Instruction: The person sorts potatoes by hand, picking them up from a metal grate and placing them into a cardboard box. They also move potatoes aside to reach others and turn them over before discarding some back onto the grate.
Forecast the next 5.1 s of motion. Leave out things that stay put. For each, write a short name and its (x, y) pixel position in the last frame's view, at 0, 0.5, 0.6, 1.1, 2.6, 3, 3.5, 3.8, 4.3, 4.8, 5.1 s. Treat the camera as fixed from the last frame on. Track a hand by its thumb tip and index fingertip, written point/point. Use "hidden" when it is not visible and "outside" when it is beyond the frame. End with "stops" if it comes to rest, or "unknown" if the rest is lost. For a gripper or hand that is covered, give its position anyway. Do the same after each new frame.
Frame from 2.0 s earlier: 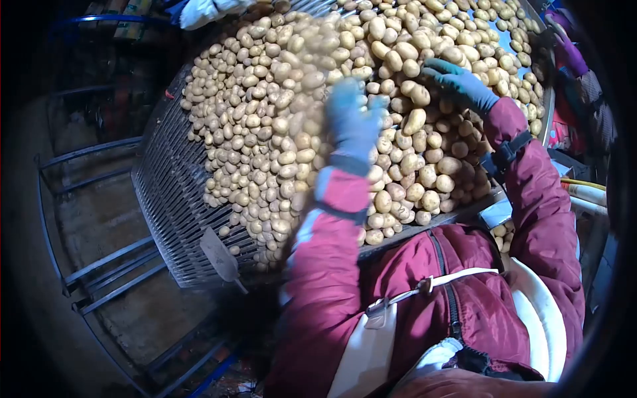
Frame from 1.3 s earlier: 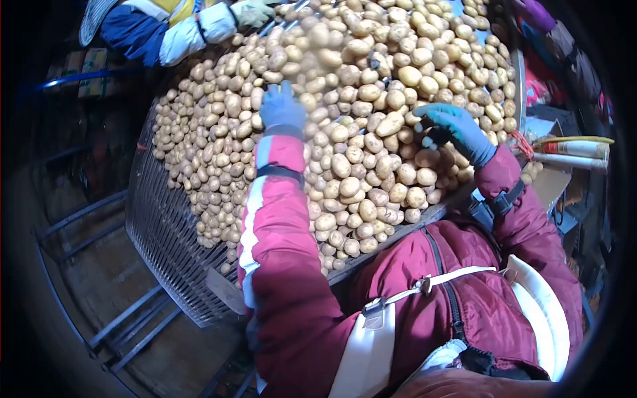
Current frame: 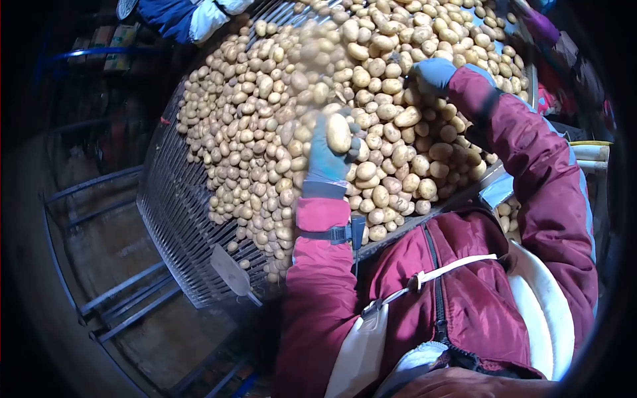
large pale oval potato: (338, 132) (349, 164) (355, 170) (389, 188) hidden hidden hidden hidden hidden hidden hidden
medium yellow oval potato: hidden (416, 159) (423, 170) (502, 206) hidden hidden hidden hidden hidden hidden hidden
left hand: (318, 113)/(346, 112) (335, 141)/(358, 141) (343, 148)/(363, 146) (390, 165)/(404, 168) (422, 144)/(411, 119) (364, 188)/(342, 167) (377, 173)/(356, 149) (305, 182)/(278, 176) (373, 168)/(352, 145) (331, 186)/(298, 179) (344, 171)/(317, 157)
right hand: (421, 89)/(417, 82) (411, 129)/(393, 146) (412, 146)/(401, 158) (503, 185)/(495, 185) (441, 204)/(434, 196) (445, 160)/(438, 139) (442, 145)/(436, 137) (405, 194)/(397, 192) (377, 227)/(365, 214) (426, 190)/(418, 186) (411, 222)/(399, 202)

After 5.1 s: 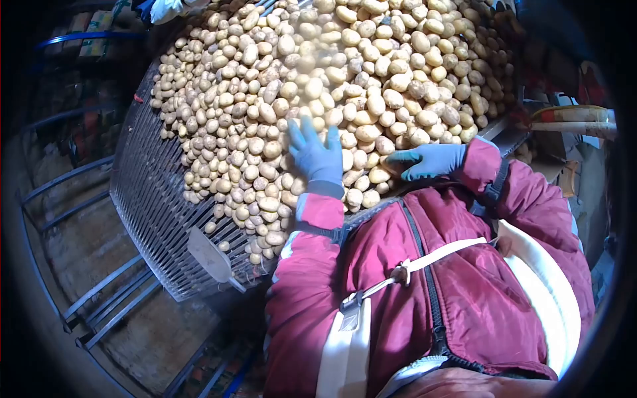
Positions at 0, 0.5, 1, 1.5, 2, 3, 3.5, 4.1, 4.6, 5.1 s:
left hand: (335, 129)/(306, 115) (384, 124)/(368, 102) (257, 169)/(244, 163) (312, 148)/(284, 135) (260, 196)/(236, 201) (233, 175)/(219, 167) (279, 183)/(273, 173) (206, 133)/(195, 132) (311, 128)/(302, 114) (232, 88)/(224, 84)
right hand: (411, 178)/(395, 160) (407, 128)/(399, 128) (349, 83)/(343, 73) (362, 90)/(351, 91) (368, 159)/(351, 157) (353, 184)/(338, 181) (360, 184)/(343, 180) (362, 177)/(353, 181) (359, 172)/(356, 171) (360, 159)/(353, 167)

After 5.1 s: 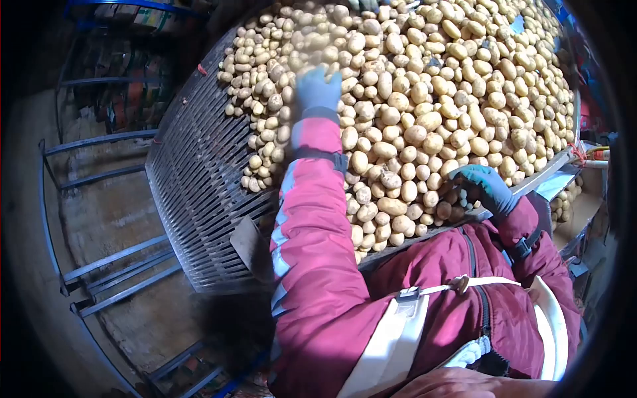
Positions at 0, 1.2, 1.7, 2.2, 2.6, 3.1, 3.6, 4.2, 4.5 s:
left hand: (336, 73)/(324, 67) (286, 81)/(272, 76) (365, 96)/(350, 77) (354, 122)/(335, 105) (425, 122)/(397, 84) (335, 152)/(328, 150) (304, 131)/(289, 125) (308, 132)/(292, 123) (312, 131)/(298, 124)
right hand: (466, 173)/(455, 179) (451, 151)/(443, 161) (450, 153)/(443, 162) (452, 160)/(444, 164) (450, 150)/(442, 162) (449, 150)/(443, 161) (450, 149)/(445, 160) (425, 169)/(417, 177) (404, 177)/(396, 185)

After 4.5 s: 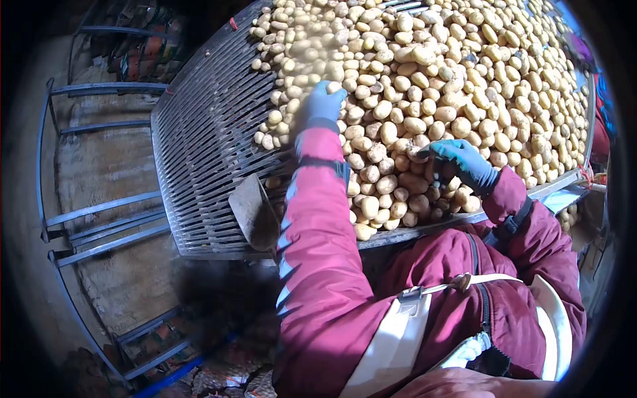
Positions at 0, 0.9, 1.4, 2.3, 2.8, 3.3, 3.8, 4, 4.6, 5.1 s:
handful of small potatoes: (420, 154) (460, 164) (488, 159) (519, 166) (533, 157) (546, 149) (560, 201) (552, 247) (508, 304) (494, 303)
left hand: (343, 94)/(329, 85) (388, 92)/(384, 78) (392, 107)/(387, 89) (459, 78)/(452, 67) (450, 85)/(445, 78) (531, 129)/(529, 118) (478, 108)/(476, 86) (477, 106)/(476, 86) (479, 105)/(474, 84) (466, 95)/(463, 74)
right hand: (438, 147)/(426, 156) (459, 145)/(453, 155) (487, 153)/(471, 154) (527, 140)/(508, 150) (536, 135)/(521, 138) (542, 149)/(537, 123) (566, 193)/(560, 178) (564, 239)/(556, 225) (520, 299)/(517, 289) (500, 300)/(499, 292)

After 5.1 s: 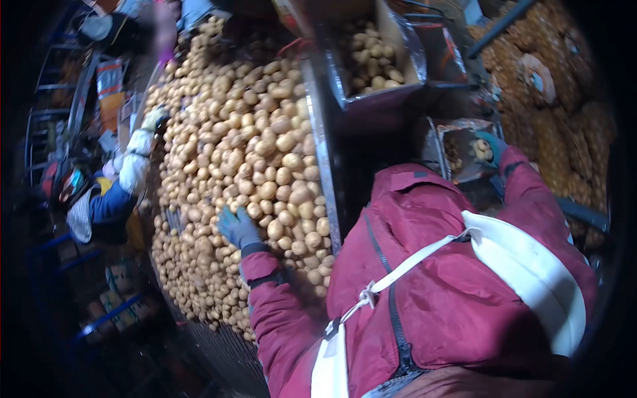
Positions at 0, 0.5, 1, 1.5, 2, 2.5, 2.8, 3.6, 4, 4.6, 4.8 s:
left hand: (238, 208)/(222, 206) (242, 209)/(224, 207) (234, 198)/(217, 197) (242, 144)/(221, 141) (230, 244)/(218, 256) (232, 252)/(224, 262) stops
right hand: (478, 143)/(471, 140) (417, 97)/(415, 111) (254, 100)/(251, 104) (210, 109)/(207, 110) (193, 141)/(192, 143) (176, 140)/(173, 140) (188, 179)/(179, 184) (175, 123)/(169, 121) (182, 127)/(181, 122) (179, 134)/(181, 128) (181, 136)/(182, 129)

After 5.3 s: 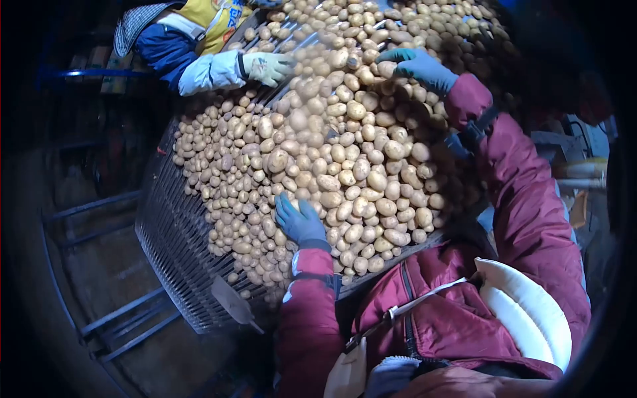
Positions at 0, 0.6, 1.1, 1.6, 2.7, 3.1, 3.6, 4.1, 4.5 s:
round blemished brown potato: (278, 160) (278, 160) (278, 160) (278, 160) (278, 160) (278, 160) (293, 149) (463, 203) (481, 177)
left hand: (302, 201)/(285, 193) (304, 201)/(284, 196) (303, 200)/(283, 193) (307, 200)/(286, 194) (307, 198)/(289, 191) (307, 203)/(289, 193) (300, 155)/(283, 143) (440, 197)/(442, 169) (386, 140)/(376, 116)
right hand: (396, 73)/(380, 60) (339, 92)/(335, 82) (317, 117)/(320, 107) (410, 163)/(377, 172) (474, 311)/(470, 310) (473, 275)/(471, 273) (436, 225)/(432, 227) (458, 191)/(451, 194) (474, 161)/(466, 150)

